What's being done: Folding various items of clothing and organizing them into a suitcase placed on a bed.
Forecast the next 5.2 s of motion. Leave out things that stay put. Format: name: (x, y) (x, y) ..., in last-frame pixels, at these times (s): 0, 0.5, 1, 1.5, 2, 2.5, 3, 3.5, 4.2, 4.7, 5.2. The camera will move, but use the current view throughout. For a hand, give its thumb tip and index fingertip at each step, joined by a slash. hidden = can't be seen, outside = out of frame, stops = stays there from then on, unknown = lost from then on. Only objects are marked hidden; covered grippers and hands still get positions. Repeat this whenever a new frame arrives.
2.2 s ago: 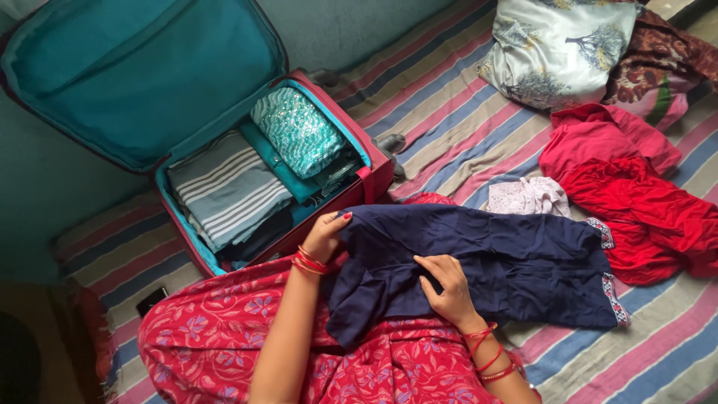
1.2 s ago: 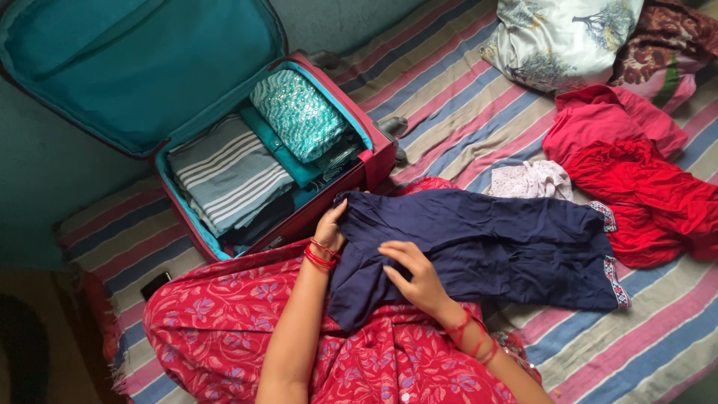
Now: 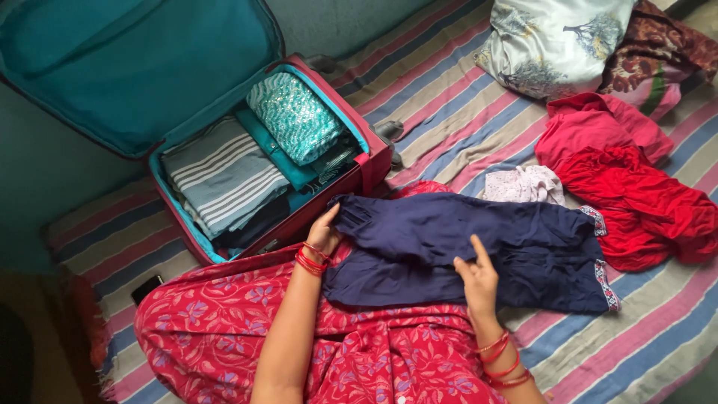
navy blue garment with embroidered trim: (463, 249) (464, 247) (466, 248) (467, 249) (466, 250) (465, 246) (467, 249) (470, 249) (481, 249) (483, 249) (471, 246)
left hand: (337, 205)/(351, 200) (334, 203)/(355, 205) (353, 213)/(364, 209) (353, 222)/(357, 216) (349, 209)/(361, 211) (362, 228)/(364, 215) (354, 227)/(357, 228) (348, 221)/(354, 224) (328, 214)/(340, 206) (359, 214)/(369, 191) (329, 216)/(337, 187)
right hand: (456, 260)/(472, 235) (464, 259)/(478, 239) (425, 283)/(429, 255) (425, 285)/(422, 269) (404, 296)/(402, 286) (373, 308)/(365, 268) (361, 291)/(346, 259) (373, 274)/(356, 249) (390, 247)/(387, 222) (384, 257)/(376, 230) (341, 303)/(338, 260)

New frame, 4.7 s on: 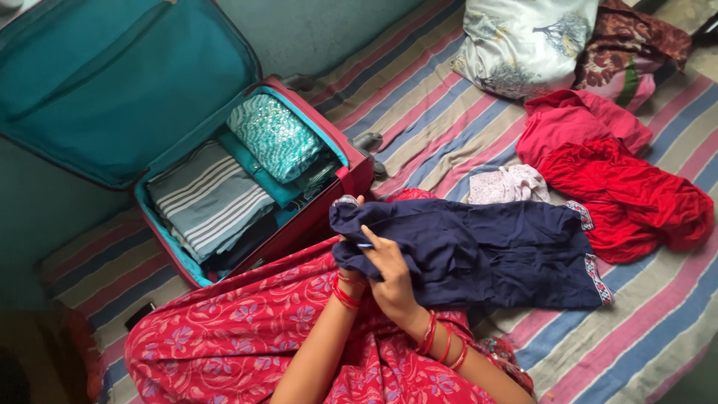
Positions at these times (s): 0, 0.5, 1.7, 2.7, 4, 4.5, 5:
navy blue garment with embroidered trim: (466, 252) (455, 250) (449, 250) (450, 249) (454, 246) stops
left hand: (343, 226)/(353, 203) (314, 230)/(321, 201) (317, 230)/(318, 220) (384, 264)/(394, 249) (436, 262)/(433, 228) stops
right hand: (368, 267)/(358, 241) (328, 316)/(323, 273) (420, 294)/(421, 274) (407, 277)/(412, 251) (486, 255)/(485, 248) (480, 241)/(482, 235) (476, 249)/(491, 224)

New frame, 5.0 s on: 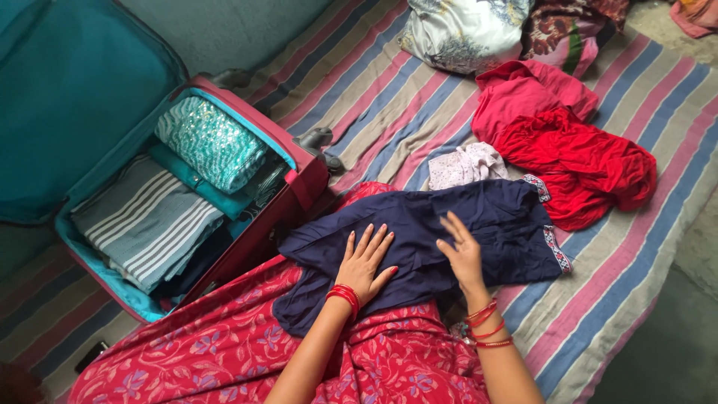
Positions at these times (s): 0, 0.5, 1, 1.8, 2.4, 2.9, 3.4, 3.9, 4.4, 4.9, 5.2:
navy blue garment with embroidered trim: (421, 245) (419, 246) (417, 243) (420, 244) (418, 247) (420, 246) (419, 244) (409, 246) (402, 248) stops
right hand: (440, 243)/(451, 215) (436, 240)/(442, 223) (431, 230)/(432, 210) (524, 203)/(536, 192) (534, 219)/(548, 215) (541, 208)/(552, 212) (548, 213)/(555, 218) (503, 212)/(506, 210) (462, 225)/(466, 222) (446, 229)/(450, 222) (446, 227)/(447, 227)

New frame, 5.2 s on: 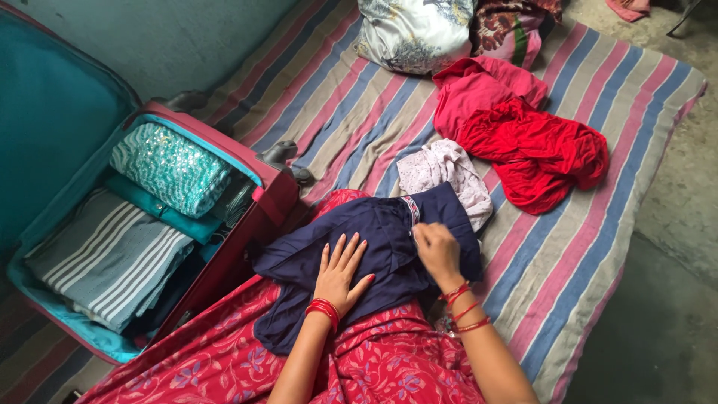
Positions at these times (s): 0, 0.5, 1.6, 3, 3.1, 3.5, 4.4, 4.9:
navy blue garment with embroidered trim: (372, 256) (372, 256) (371, 256) (343, 263) (343, 263) (343, 266) (352, 257) (346, 261)
left hand: (372, 276)/(364, 240) (372, 275)/(364, 240) (374, 273)/(366, 238) (371, 274)/(364, 239) (371, 274)/(364, 239) (367, 252)/(361, 232) (346, 220)/(329, 198) (343, 226)/(320, 203)
right hand: (417, 228)/(418, 227) (416, 215)/(432, 196) (425, 255)/(441, 230) (380, 273)/(377, 244) (381, 274)/(377, 247) (381, 276)/(376, 251) (380, 310)/(366, 292) (364, 276)/(367, 262)

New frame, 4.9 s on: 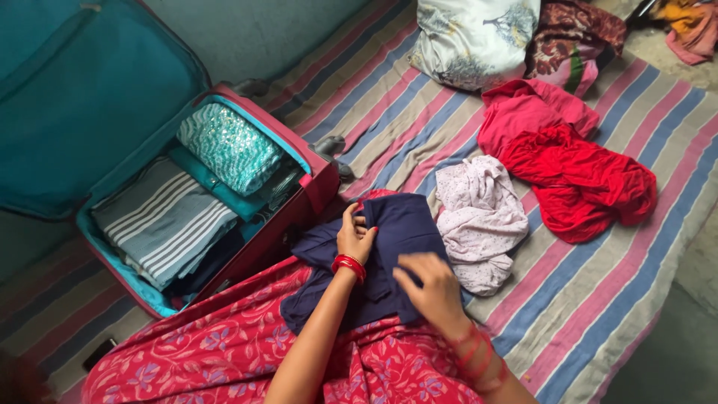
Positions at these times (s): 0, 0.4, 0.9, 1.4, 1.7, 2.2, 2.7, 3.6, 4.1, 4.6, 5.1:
left hand: (375, 228)/(356, 204) (411, 237)/(416, 213) (427, 228)/(427, 218) (420, 217)/(423, 212) (417, 216)/(421, 209) (415, 218)/(420, 208) (411, 217)/(417, 207) (443, 263)/(434, 254) (414, 209)/(413, 204) (335, 259)/(329, 234) (277, 320)/(273, 304)
right hand: (394, 277)/(399, 264) (381, 267)/(390, 233) (377, 267)/(397, 235) (377, 276)/(404, 238) (381, 298)/(412, 256) (438, 291)/(448, 287) (389, 270)/(415, 237) (405, 304)/(442, 272) (404, 304)/(442, 267) (401, 276)/(407, 244) (363, 235)/(359, 211)

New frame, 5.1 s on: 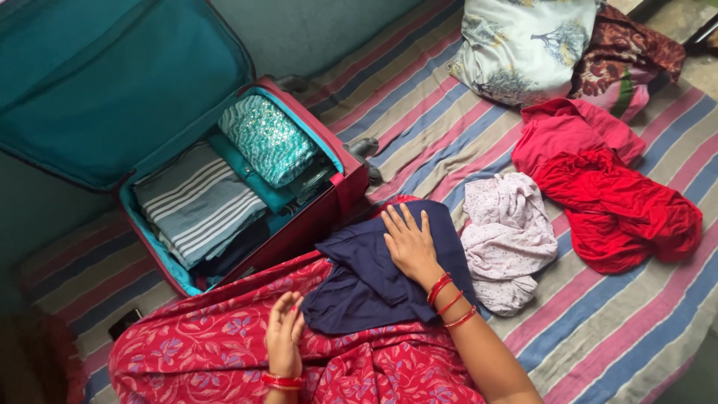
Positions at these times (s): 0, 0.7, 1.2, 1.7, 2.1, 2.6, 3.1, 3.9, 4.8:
navy blue garment with embroidered trim: (387, 269) (391, 267) (389, 265) (390, 265) (392, 261) (386, 262) (382, 262) (419, 262) (419, 263)
left hand: (294, 310)/(291, 294) (334, 303)/(341, 299) (317, 304)/(333, 287) (351, 281)/(361, 269) (359, 272)/(364, 257) (337, 303)/(335, 279) (394, 280)/(382, 251) (437, 272)/(414, 228) (438, 263)/(415, 227)
right hand: (386, 237)/(384, 212) (384, 236)/(382, 215) (384, 235)/(382, 214) (384, 234)/(382, 214) (386, 242)/(384, 219) (379, 237)/(380, 212) (380, 244)/(379, 221) (394, 300)/(396, 273) (489, 245)/(479, 235)

